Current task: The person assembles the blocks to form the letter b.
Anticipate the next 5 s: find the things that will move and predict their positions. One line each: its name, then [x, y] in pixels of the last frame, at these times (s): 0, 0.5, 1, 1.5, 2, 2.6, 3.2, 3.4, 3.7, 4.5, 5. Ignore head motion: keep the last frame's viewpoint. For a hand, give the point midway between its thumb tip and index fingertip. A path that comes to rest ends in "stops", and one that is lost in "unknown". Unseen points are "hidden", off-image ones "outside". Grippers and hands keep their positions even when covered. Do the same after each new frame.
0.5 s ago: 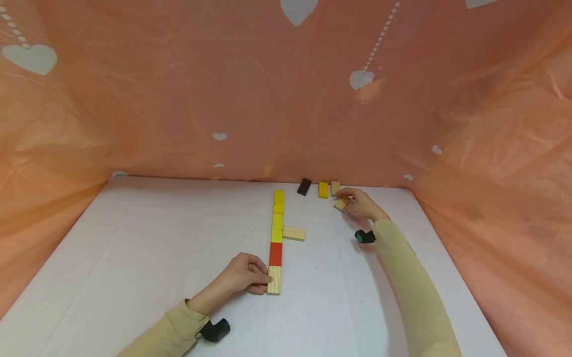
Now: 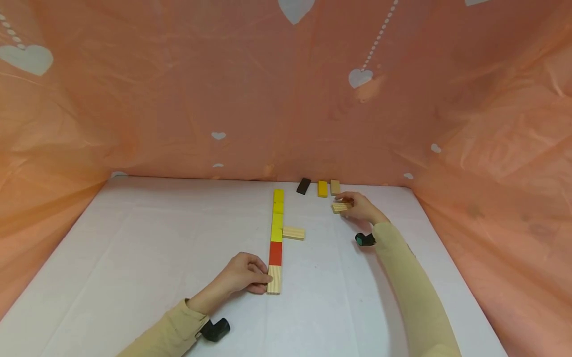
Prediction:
striped natural wood block: [341, 207] [342, 209] [335, 214] [327, 229] [319, 234] stops
right hand: [335, 207] [336, 211] [327, 216] [318, 230] [311, 236] [307, 235] [303, 235] [300, 235] [299, 234] [311, 236] [314, 236]

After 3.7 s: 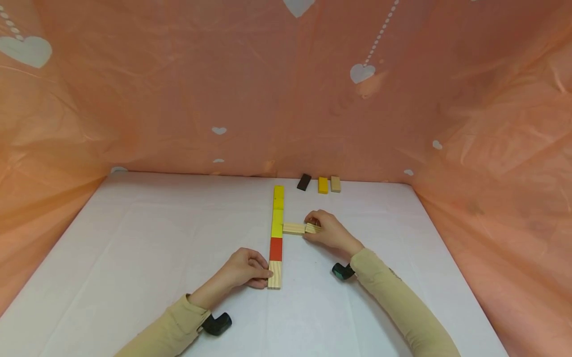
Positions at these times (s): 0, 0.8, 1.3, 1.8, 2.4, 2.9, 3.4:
right hand: [300, 231] [312, 232] [315, 232] [315, 232] [317, 210] [316, 184] unknown

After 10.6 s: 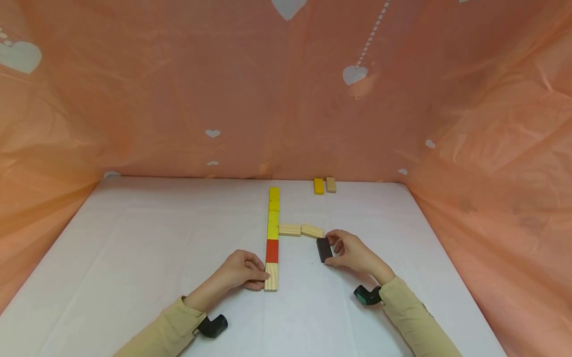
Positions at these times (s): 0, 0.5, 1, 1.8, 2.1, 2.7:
right hand: [322, 250] [322, 250] [321, 251] [322, 245] [327, 227] [332, 190]

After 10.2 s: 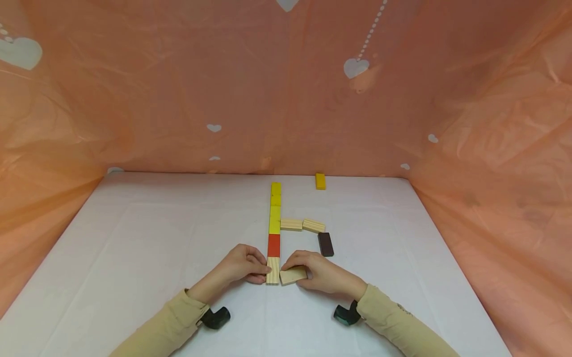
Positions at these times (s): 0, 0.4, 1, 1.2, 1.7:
right hand: [285, 277] [285, 276] [303, 233] [313, 211] [324, 183]

